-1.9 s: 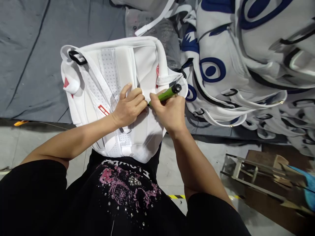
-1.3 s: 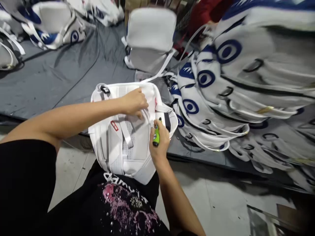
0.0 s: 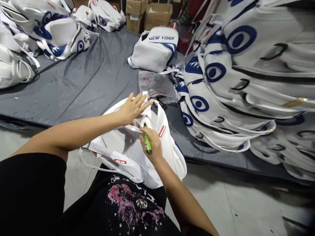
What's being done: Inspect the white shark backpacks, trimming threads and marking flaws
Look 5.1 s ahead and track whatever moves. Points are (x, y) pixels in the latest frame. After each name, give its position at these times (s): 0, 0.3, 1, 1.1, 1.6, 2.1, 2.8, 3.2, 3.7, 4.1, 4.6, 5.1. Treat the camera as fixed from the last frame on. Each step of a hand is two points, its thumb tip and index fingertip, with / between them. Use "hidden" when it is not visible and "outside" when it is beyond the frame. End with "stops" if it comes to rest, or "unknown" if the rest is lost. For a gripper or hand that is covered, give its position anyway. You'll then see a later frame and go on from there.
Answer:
white shark backpack: (135, 144) (137, 142) (140, 139) (141, 139) (142, 138) (139, 139) (142, 136) stops
green and black pen-shaped tool: (147, 140) (154, 119) (153, 116) (154, 116) (163, 134) (153, 133) (155, 133) (151, 130) stops
left hand: (161, 124)/(179, 103) (165, 120)/(178, 103) (164, 122)/(178, 105) (165, 121)/(179, 105) (166, 122)/(178, 104) (167, 119)/(178, 102) (169, 119)/(178, 103) (166, 117)/(178, 103) (166, 114)/(178, 103) (166, 117)/(178, 103) stops
right hand: (170, 137)/(168, 130) (173, 122)/(182, 110) (174, 125)/(179, 109) (175, 124)/(179, 108) (179, 134)/(179, 126) (173, 133)/(169, 130) (174, 133)/(171, 129) (168, 128)/(167, 127) stops

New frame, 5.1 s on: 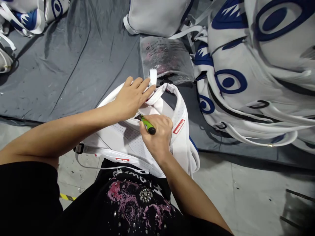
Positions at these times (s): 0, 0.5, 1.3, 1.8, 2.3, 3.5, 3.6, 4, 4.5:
white shark backpack: (139, 132) (140, 136) (142, 138) (143, 137) (143, 136) (144, 127) stops
green and black pen-shaped tool: (147, 125) (137, 123) (137, 125) (135, 123) (134, 122) (135, 115) (132, 115) (133, 114) (131, 111)
left hand: (168, 106)/(183, 86) (152, 112)/(174, 81) (148, 106)/(169, 75) (146, 104)/(167, 77) (148, 105)/(169, 76) (148, 102)/(164, 79) stops
right hand: (169, 120)/(168, 120) (162, 120)/(161, 118) (161, 120)/(161, 116) (160, 121)/(155, 117) (157, 119)/(152, 113) (156, 118)/(150, 113) stops

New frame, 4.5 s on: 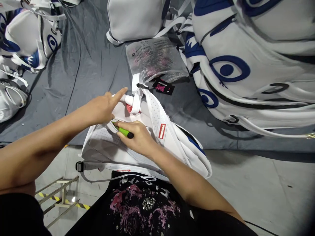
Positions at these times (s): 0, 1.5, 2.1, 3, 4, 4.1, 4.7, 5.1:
white shark backpack: (140, 141) (137, 142) (137, 143) (135, 149) (106, 178) (106, 178) (117, 163) (122, 159)
green and black pen-shaped tool: (124, 130) (121, 128) (161, 92) hidden (137, 144) (138, 143) (130, 137) hidden
small black and pink tag: (163, 87) (163, 87) (155, 92) (152, 94) (126, 132) (121, 138) (129, 135) (125, 133)
left hand: (141, 116)/(152, 89) (140, 115)/(152, 90) (140, 114)/(153, 92) (141, 115)/(153, 91) (146, 140)/(148, 139) (144, 141)/(144, 143) (134, 137)/(125, 125) (133, 136)/(124, 125)
right hand: (148, 133)/(142, 129) (145, 131)/(140, 125) (189, 91)/(193, 83) (192, 90)/(192, 90) (159, 132)/(155, 134) (154, 135)/(153, 137) (162, 132)/(154, 132) (154, 130)/(155, 129)

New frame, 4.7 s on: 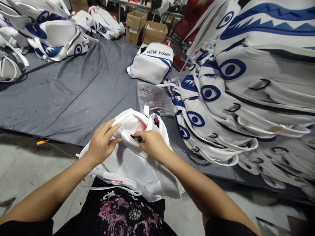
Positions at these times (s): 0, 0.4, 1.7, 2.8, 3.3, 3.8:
white shark backpack: (133, 156) (133, 155) (132, 153) (134, 151) (143, 148) hidden
green and black pen-shaped tool: (138, 138) hidden (130, 128) (172, 140) (156, 187) (174, 20)
left hand: (147, 138)/(148, 125) (146, 137)/(147, 125) (144, 138)/(147, 126) (144, 135)/(139, 131) (153, 143)/(171, 129) outside
right hand: (168, 141)/(161, 139) (163, 137)/(161, 137) (153, 129)/(150, 129) (179, 140)/(176, 142) (182, 209)/(167, 175) (203, 39)/outside

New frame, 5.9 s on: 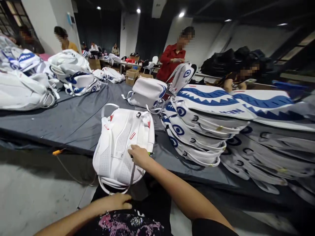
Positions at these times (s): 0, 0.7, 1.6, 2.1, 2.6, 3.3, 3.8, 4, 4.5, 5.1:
white shark backpack: (124, 146) (138, 137) (148, 133) (153, 129) (150, 130) (148, 129) (149, 130) (149, 130) (149, 131) (145, 128)
green and black pen-shaped tool: (151, 154) (163, 141) (168, 145) (182, 134) (175, 143) (175, 142) (175, 141) (175, 141) (175, 143) (179, 150)
left hand: (168, 211)/(170, 208) (177, 186)/(173, 167) (179, 132)/(174, 126) (178, 144)/(177, 143) (177, 143)/(175, 146) (177, 142)/(176, 146) (177, 142)/(176, 146) (177, 142)/(176, 146) (176, 142)/(176, 144) (179, 141)/(172, 134)
right hand: (163, 156)/(159, 155) (186, 146)/(192, 144) (185, 153)/(187, 154) (199, 137)/(194, 136) (185, 142)/(186, 146) (184, 141)/(185, 146) (184, 141)/(184, 146) (184, 141)/(184, 145) (184, 141)/(185, 145) (186, 146)/(191, 138)

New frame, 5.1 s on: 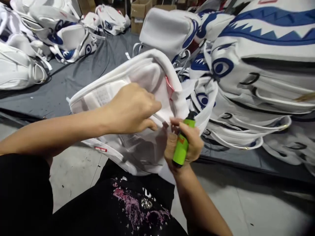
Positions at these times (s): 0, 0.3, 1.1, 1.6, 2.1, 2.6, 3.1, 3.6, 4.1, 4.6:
white shark backpack: (133, 111) (138, 153) (143, 144) (143, 142) (141, 141) (141, 138) (143, 138) (142, 138) (142, 139) (145, 141)
green and black pen-shaped tool: (183, 141) (146, 138) (154, 137) (155, 134) (154, 129) (156, 133) (152, 133) (149, 131) (145, 129) (142, 127)
left hand: (184, 127)/(174, 117) (158, 124)/(157, 122) (163, 122)/(175, 104) (164, 124)/(176, 105) (164, 121)/(172, 105) (166, 118)/(172, 106) (169, 120)/(173, 105) (165, 118)/(171, 106) (158, 125)/(167, 100) (152, 120)/(166, 101)
right hand: (194, 135)/(203, 125) (169, 129)/(166, 125) (170, 133)/(170, 126) (172, 131)/(170, 123) (171, 129)/(169, 127) (173, 131)/(169, 129) (169, 129)/(167, 129) (168, 128)/(165, 129) (163, 128)/(161, 125) (161, 127)/(159, 123)

